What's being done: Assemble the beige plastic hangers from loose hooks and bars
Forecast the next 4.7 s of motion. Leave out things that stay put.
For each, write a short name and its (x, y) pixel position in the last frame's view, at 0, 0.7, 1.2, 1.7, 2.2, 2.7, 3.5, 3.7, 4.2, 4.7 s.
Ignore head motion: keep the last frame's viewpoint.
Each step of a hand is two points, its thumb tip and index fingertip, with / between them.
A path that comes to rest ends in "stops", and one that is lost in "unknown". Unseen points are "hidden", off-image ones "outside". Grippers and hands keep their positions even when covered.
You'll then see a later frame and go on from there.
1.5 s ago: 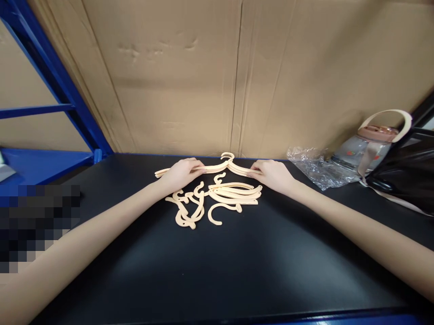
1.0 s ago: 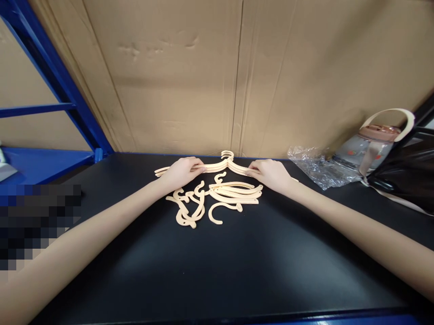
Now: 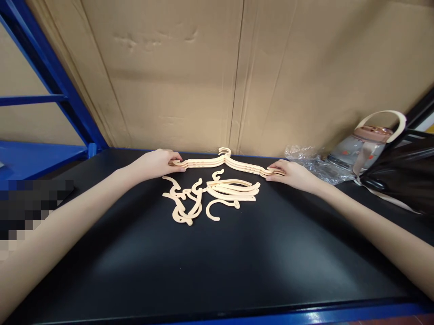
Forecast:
beige plastic hanger hook: (214, 204) (214, 204) (214, 204) (214, 204) (214, 204) (214, 204) (242, 217) (242, 192) (249, 185) (252, 188)
beige plastic hanger arm bar: (231, 182) (231, 182) (231, 182) (231, 182) (231, 182) (231, 182) (231, 182) (229, 183) (221, 176) (208, 172)
left hand: (186, 169)/(180, 164) (184, 176)/(180, 168) (179, 171)/(176, 169) (177, 168)/(173, 166) (179, 167)/(172, 161) (196, 175)/(211, 181) (220, 195)/(219, 195) (220, 191)/(220, 191) (212, 167)/(209, 168) (217, 172)/(214, 177)
right hand: (266, 176)/(268, 171) (269, 174)/(271, 171) (270, 174)/(273, 171) (270, 175)/(274, 170) (269, 176)/(275, 168) (253, 212)/(245, 199) (246, 213)/(248, 213) (253, 201)/(253, 209) (257, 188)/(255, 190) (249, 197)/(248, 191)

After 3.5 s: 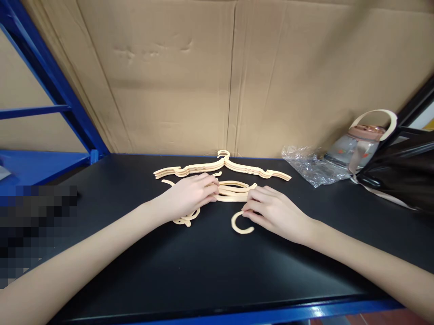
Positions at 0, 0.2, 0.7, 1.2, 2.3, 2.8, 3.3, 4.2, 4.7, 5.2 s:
beige plastic hanger hook: (240, 218) (239, 193) (246, 185) (250, 189) (247, 183) (249, 179) (246, 180) (243, 185) (245, 182) (247, 182)
beige plastic hanger arm bar: (229, 184) (227, 184) (219, 178) (206, 174) (215, 194) (215, 190) (204, 206) (196, 197) (211, 204) (218, 208)
left hand: (217, 196)/(217, 196) (218, 193)/(218, 193) (209, 170)/(207, 171) (213, 174)/(211, 179) (221, 196)/(227, 203) (216, 183)/(216, 191) (223, 180)/(217, 193) (216, 176)/(204, 200) (227, 205)/(219, 208) (228, 207)/(226, 209)
right hand: (243, 213)/(246, 213) (249, 201)/(250, 209) (253, 188)/(251, 190) (245, 197)/(245, 192) (239, 192)/(242, 195) (248, 185)/(248, 187) (244, 188)/(246, 188) (242, 191)/(246, 190) (245, 185)/(249, 187) (245, 188)/(250, 187)

